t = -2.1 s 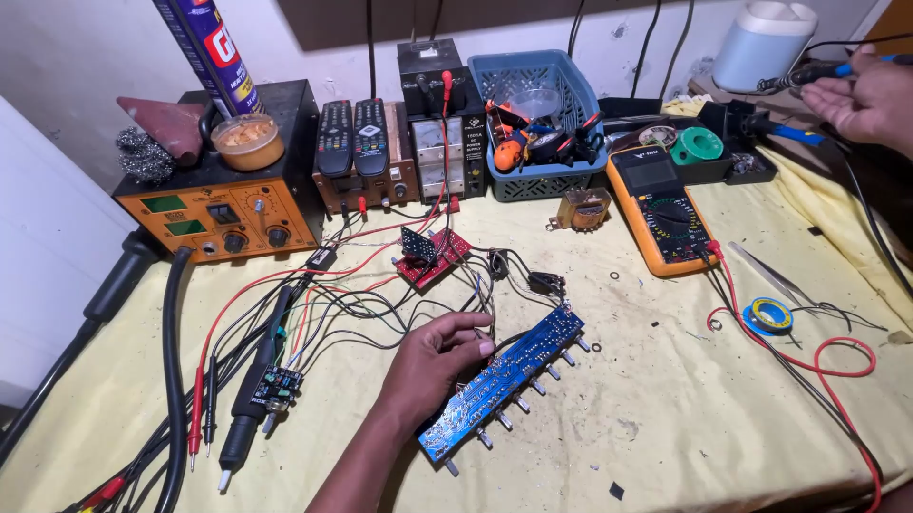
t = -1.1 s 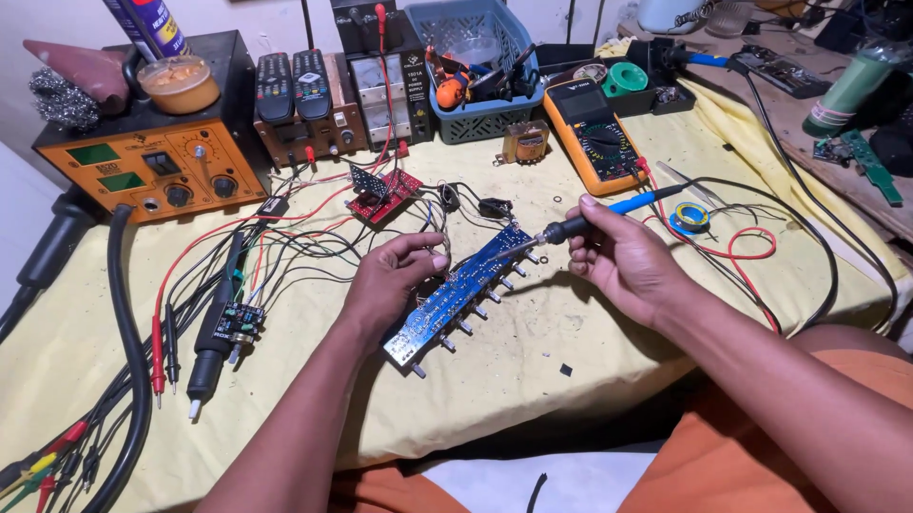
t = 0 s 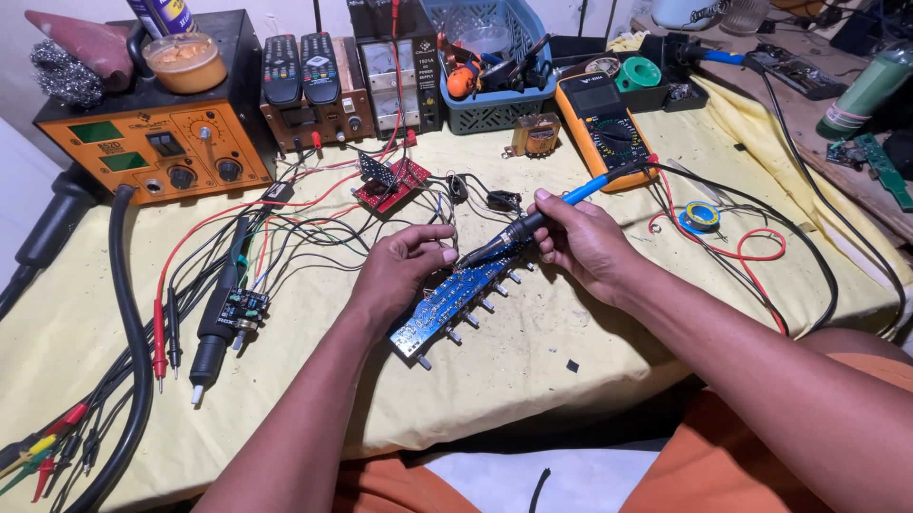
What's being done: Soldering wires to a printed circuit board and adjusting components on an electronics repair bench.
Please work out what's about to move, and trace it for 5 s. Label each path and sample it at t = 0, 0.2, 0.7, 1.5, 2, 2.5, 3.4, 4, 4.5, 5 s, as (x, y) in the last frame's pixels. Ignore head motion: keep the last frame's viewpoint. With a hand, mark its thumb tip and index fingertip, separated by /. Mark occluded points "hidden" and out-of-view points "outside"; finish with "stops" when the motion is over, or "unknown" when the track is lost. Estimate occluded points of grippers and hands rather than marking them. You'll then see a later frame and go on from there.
blue-handled soldering iron: (542, 215) (542, 215) (540, 215) (537, 216) (537, 217) (536, 214) (546, 210) (589, 208) (603, 219) (604, 222)
left hand: (454, 257)/(450, 230) (453, 256)/(449, 230) (454, 258)/(450, 231) (454, 259)/(450, 233) (454, 260)/(450, 233) (455, 259)/(451, 233) (455, 261)/(451, 234) (456, 262)/(452, 234) (456, 259)/(450, 233) (435, 245)/(436, 221)
right hand: (536, 194)/(528, 210) (537, 192)/(529, 210) (535, 193)/(527, 210) (532, 194)/(529, 211) (532, 196)/(527, 211) (530, 196)/(525, 210) (547, 185)/(537, 201) (604, 188)/(584, 195) (611, 200)/(589, 208) (616, 206)/(593, 211)

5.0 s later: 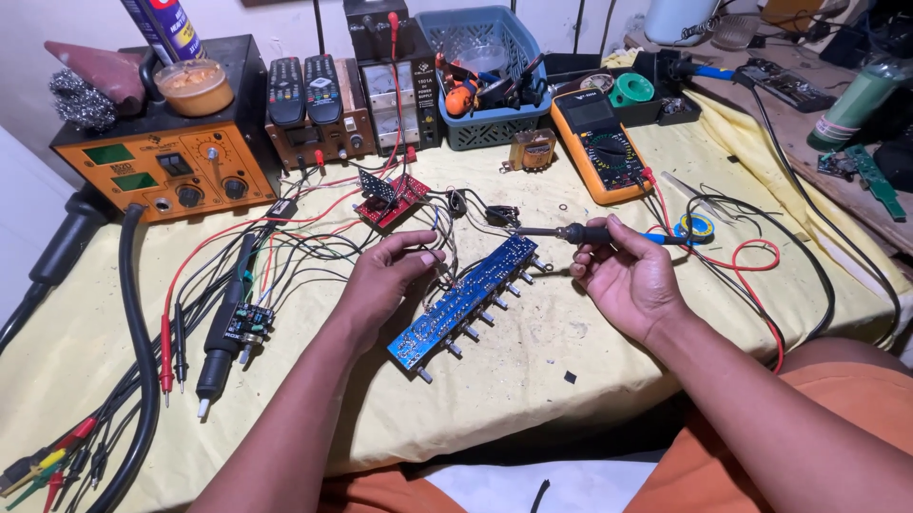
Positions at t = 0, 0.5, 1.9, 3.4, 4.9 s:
blue-handled soldering iron: (599, 235) (602, 236) (811, 3) (741, 23) (733, 24)
small circuit board with one potentiometer: (251, 322) hidden (263, 326) (304, 334) (305, 361)
left hand: (434, 259)/(435, 235) (338, 300)/(340, 277) (272, 310)/(253, 310) (311, 299)/(317, 290) (306, 323)/(319, 314)
right hand: (611, 219)/(589, 224) (612, 220)/(590, 222) outside (752, 5)/(718, 43) (366, 202)/(364, 194)

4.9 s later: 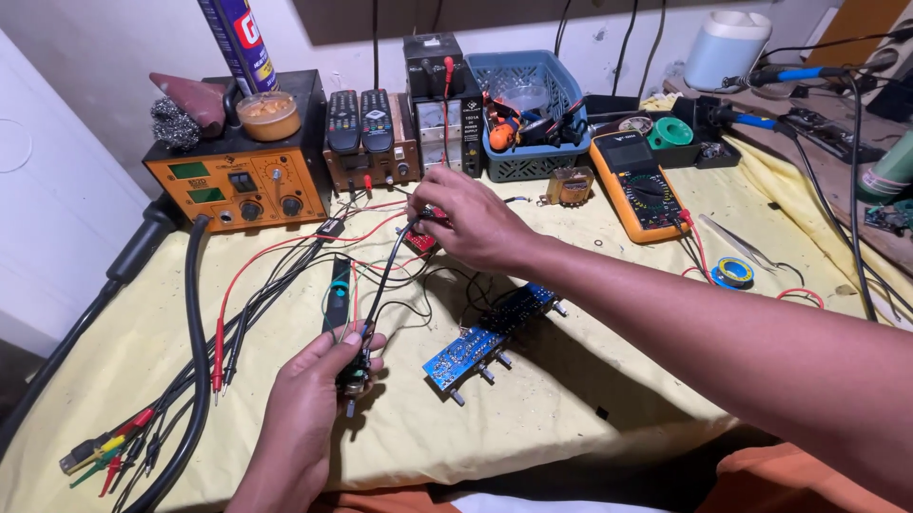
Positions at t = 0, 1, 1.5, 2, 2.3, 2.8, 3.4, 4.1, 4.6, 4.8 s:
small circuit board with one potentiometer: (352, 370) (358, 347) (363, 343) (365, 347) (364, 346) (366, 347) (360, 330) (353, 327) (353, 345) (353, 345)
black cable with stripped wire ends: (388, 268) (468, 270) (475, 283) (480, 289) (483, 293) (487, 283) (486, 291) (482, 290) (445, 234) (431, 234)
left hand: (358, 334)/(368, 326) (347, 311)/(375, 325) (349, 304)/(381, 328) (351, 307)/(382, 331) (351, 307)/(385, 332) (352, 316)/(373, 328) (379, 321)/(376, 320) (363, 322)/(348, 294) (421, 304)/(426, 291) (493, 313)/(504, 326)
right hand: (418, 226)/(417, 218) (566, 280)/(544, 277) (569, 312)/(559, 312) (576, 317)/(566, 315) (583, 320)/(566, 303) (588, 323)/(566, 307) (583, 328)/(566, 305) (568, 325)/(558, 292) (516, 274)/(518, 263) (491, 280)/(493, 267)

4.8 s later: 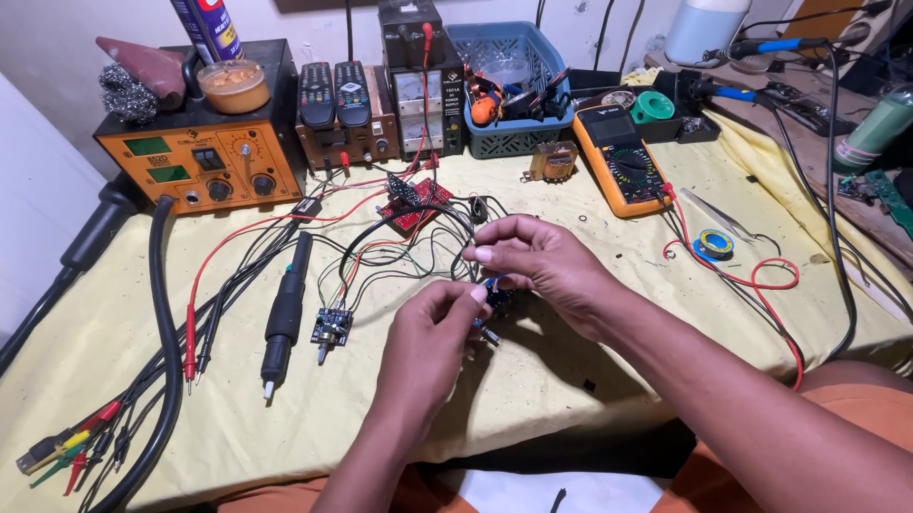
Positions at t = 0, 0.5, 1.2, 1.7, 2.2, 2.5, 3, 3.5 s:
black cable with stripped wire ends: (411, 209) (408, 235) (411, 212) (408, 215) (401, 215) (404, 210) (408, 204) (408, 203)
left hand: (478, 290)/(490, 302) (467, 284)/(476, 281) (472, 302)/(472, 300) (461, 323)/(461, 326) (463, 322)/(463, 324) (461, 315)/(464, 332) (458, 324)/(470, 337) (473, 296)/(463, 296)
right hand: (475, 256)/(476, 242) (477, 271)/(466, 261) (470, 283)/(459, 259) (474, 305)/(452, 292) (465, 302)/(440, 292) (462, 297)/(441, 282) (465, 278)/(450, 261) (473, 282)/(446, 251)

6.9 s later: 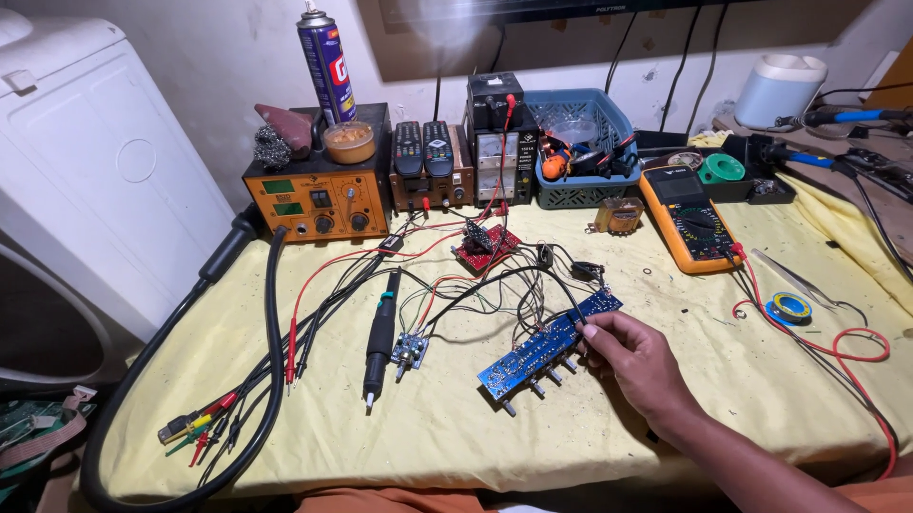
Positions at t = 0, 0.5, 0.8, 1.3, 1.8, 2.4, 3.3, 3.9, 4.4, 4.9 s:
long blue circuit board with knobs: (549, 345) (549, 345) (549, 345) (549, 345) (549, 345) (550, 350) (552, 354) (546, 357) (531, 329) (523, 292)
black cable with stripped wire ends: (506, 272) (500, 250) (498, 245) (484, 237) (478, 243) (490, 256) (492, 266) (489, 267) (463, 241) (445, 223)
right hand: (586, 331)/(578, 333) (560, 325)/(553, 309) (549, 320)/(545, 306) (531, 316)/(526, 301) (525, 329)/(515, 316) (577, 322)/(563, 298) (593, 344)/(567, 316) (589, 340)/(558, 314) (564, 314)/(542, 308) (550, 272)/(542, 281)

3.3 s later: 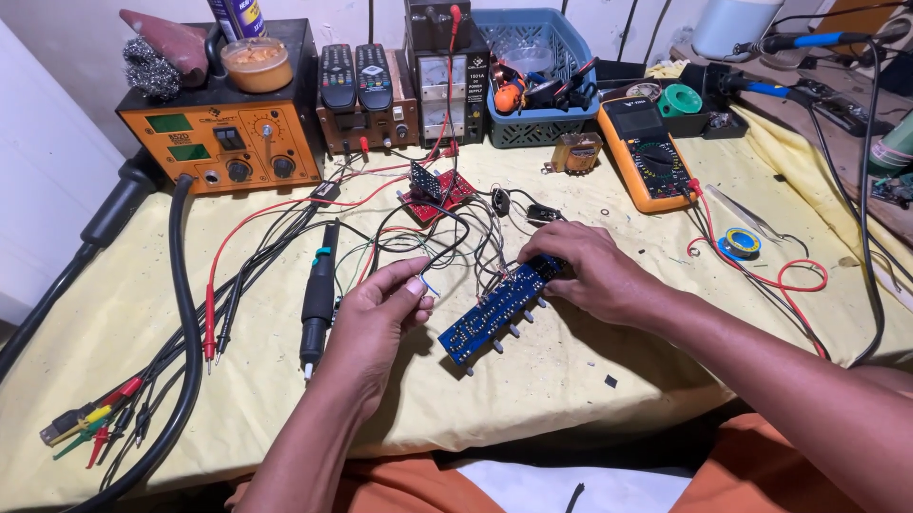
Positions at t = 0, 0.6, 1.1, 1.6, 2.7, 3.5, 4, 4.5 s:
long blue circuit board with knobs: (505, 302) (498, 307) (481, 278) (472, 238) (472, 215) (489, 304) (508, 317) (508, 318)
black cable with stripped wire ends: (435, 209) (432, 211) (399, 181) (374, 158) (369, 147) (417, 192) (461, 225) (465, 224)
left hand: (419, 286)/(425, 261) (407, 276)/(406, 249) (351, 236)/(346, 211) (312, 210)/(305, 188) (294, 183)/(286, 163) (369, 232)/(369, 197) (440, 275)/(431, 239) (478, 267)/(460, 244)
right hand: (547, 289)/(519, 262) (543, 285)/(510, 259) (517, 259)/(493, 254) (501, 213)/(492, 225) (503, 195)/(507, 213) (542, 291)/(510, 278) (551, 294)/(520, 280) (488, 280)/(486, 288)

